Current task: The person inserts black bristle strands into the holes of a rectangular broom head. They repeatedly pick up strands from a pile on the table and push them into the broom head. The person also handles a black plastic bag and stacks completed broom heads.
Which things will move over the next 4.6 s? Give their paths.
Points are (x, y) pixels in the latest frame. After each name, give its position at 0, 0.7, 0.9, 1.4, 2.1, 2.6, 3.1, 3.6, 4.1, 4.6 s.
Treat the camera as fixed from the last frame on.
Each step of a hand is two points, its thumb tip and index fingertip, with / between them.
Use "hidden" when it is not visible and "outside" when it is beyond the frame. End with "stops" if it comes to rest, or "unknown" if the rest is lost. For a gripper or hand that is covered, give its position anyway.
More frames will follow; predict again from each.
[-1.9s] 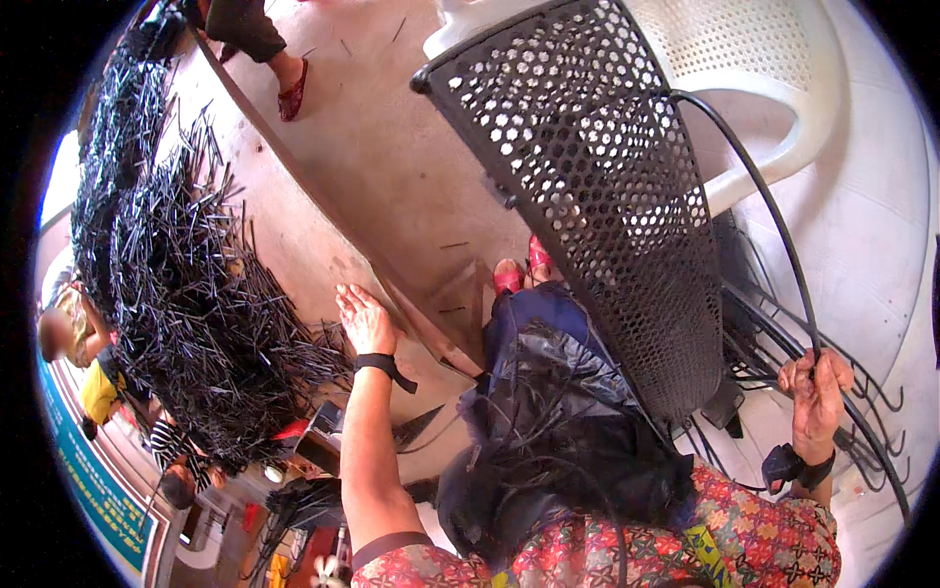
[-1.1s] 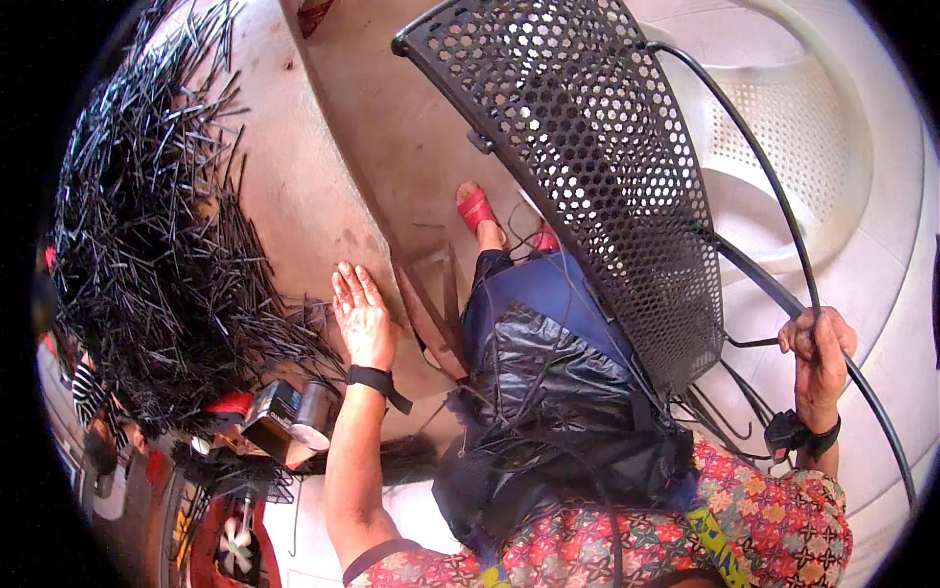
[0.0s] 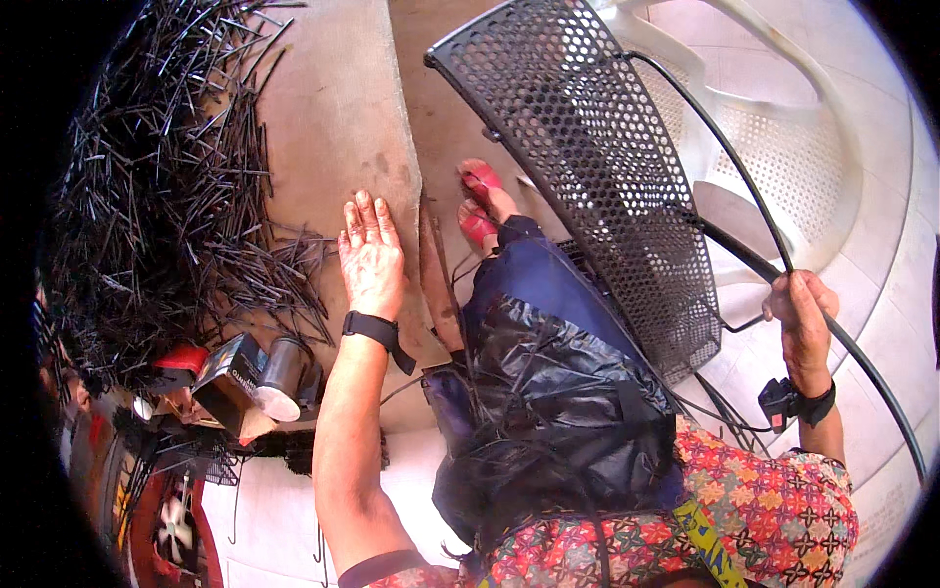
black perforated metal rack with hooks: (595, 176) (589, 77) (566, 38) outside (524, 26) (573, 40) (572, 58) (553, 73) (529, 47) (452, 63)
pile of black strands: (162, 191) (162, 191) (162, 191) (162, 191) (138, 130) (122, 103) (114, 106) (106, 122) (140, 215) (134, 218)
left hand: (388, 260)/(376, 202) (391, 253)/(385, 214) (399, 266)/(391, 229) (406, 265)/(395, 230) (246, 149)/(227, 123) (274, 39)/(273, 6) outside (207, 36)/(182, 27) (377, 247)/(324, 285) (290, 293)/(276, 298)
right hand: (797, 274)/(777, 284) (846, 112)/(830, 141) (823, 39)/(814, 73) unknown

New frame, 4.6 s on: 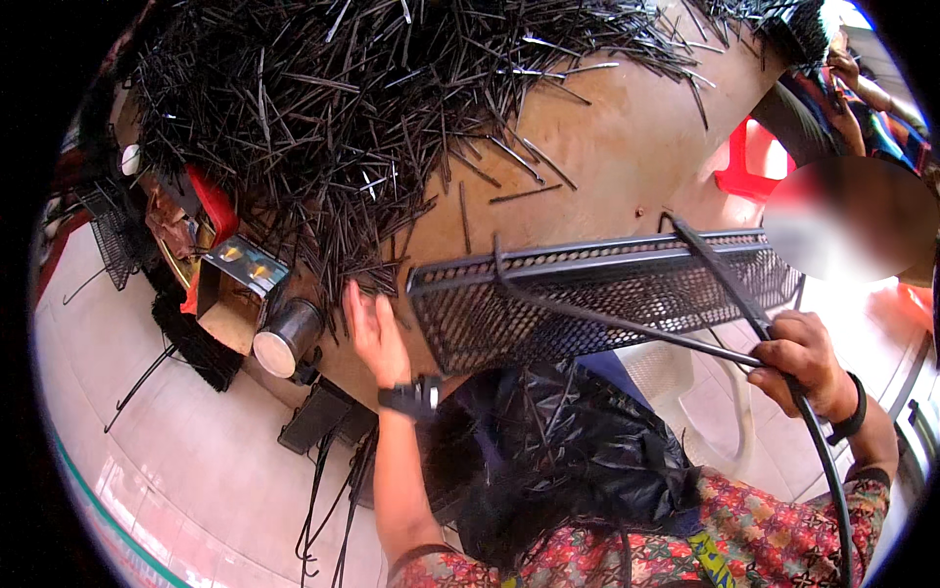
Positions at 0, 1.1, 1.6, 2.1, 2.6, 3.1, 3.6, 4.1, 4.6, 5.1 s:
black perforated metal rack with hooks: (609, 301) (533, 282) (511, 260) (522, 251) (505, 291) (494, 255) stops
white plastic armchair: (668, 390) (668, 390) (668, 390) (668, 390) (668, 390) (668, 390) (550, 435) (548, 428) (532, 412) (512, 402)
pile of black strands: (352, 96) (402, 167) stops
left hand: (379, 300)/(357, 284) (396, 338)/(385, 328) (459, 458)/(466, 458) (386, 367)/(377, 355) (406, 398)/(402, 393) (476, 448)/(485, 445) (552, 462)/(553, 473) (528, 442)/(528, 454) (490, 410)/(492, 430) (482, 413)/(489, 426)
right hand: (752, 378)/(766, 360) (634, 258)/(619, 218) (672, 193)/(659, 170) (685, 211)/(684, 140) (601, 216)/(630, 162) (804, 140)/(802, 150) (741, 332)/(753, 339) (730, 310)/(741, 318) (740, 283)/(736, 281) (732, 271)/(731, 259)

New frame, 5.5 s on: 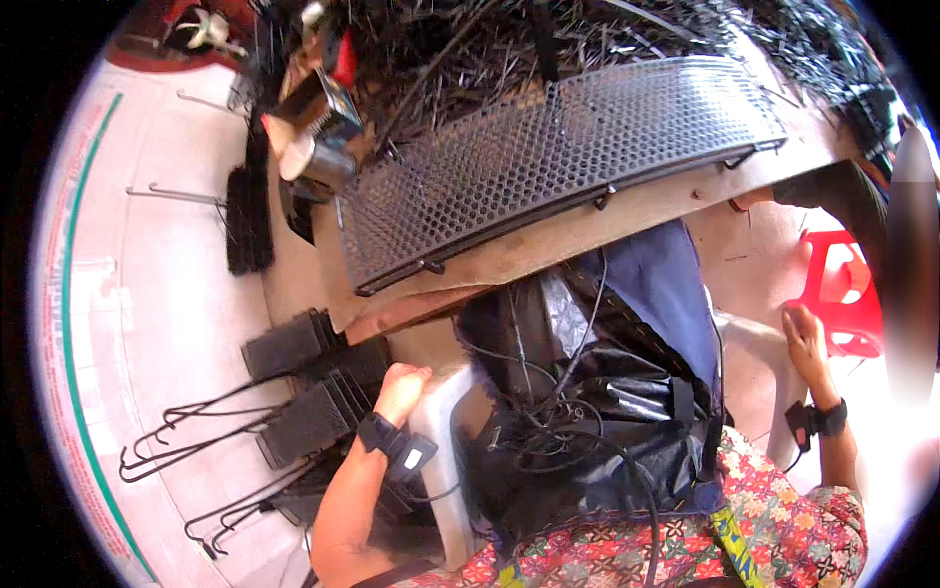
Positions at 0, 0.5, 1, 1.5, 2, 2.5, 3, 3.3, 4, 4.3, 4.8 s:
black ribbed plastic liner sheet: hidden hidden hidden hidden (291, 213) (316, 305) (359, 366) (374, 394) (371, 363) (351, 355) (305, 363)
left hand: (426, 366)/(422, 383) (267, 286)/(270, 285) (288, 224)/(290, 226) (292, 221)/(292, 220) (277, 230)/(264, 217) (310, 331)/(303, 339) (324, 386)/(331, 386) (347, 397)/(361, 398) (356, 383)/(385, 386) (378, 398)/(405, 390) (419, 428)/(428, 416)
right hand: (786, 315)/(786, 316) (777, 317)/(782, 319) (796, 343)/(802, 342) (802, 352)/(811, 344) (798, 353)/(803, 354) (788, 332)/(792, 315) (583, 306)/(586, 286) (420, 394)/(421, 375) (395, 419)/(398, 403) (376, 393)/(378, 385) (353, 424)/(357, 418)

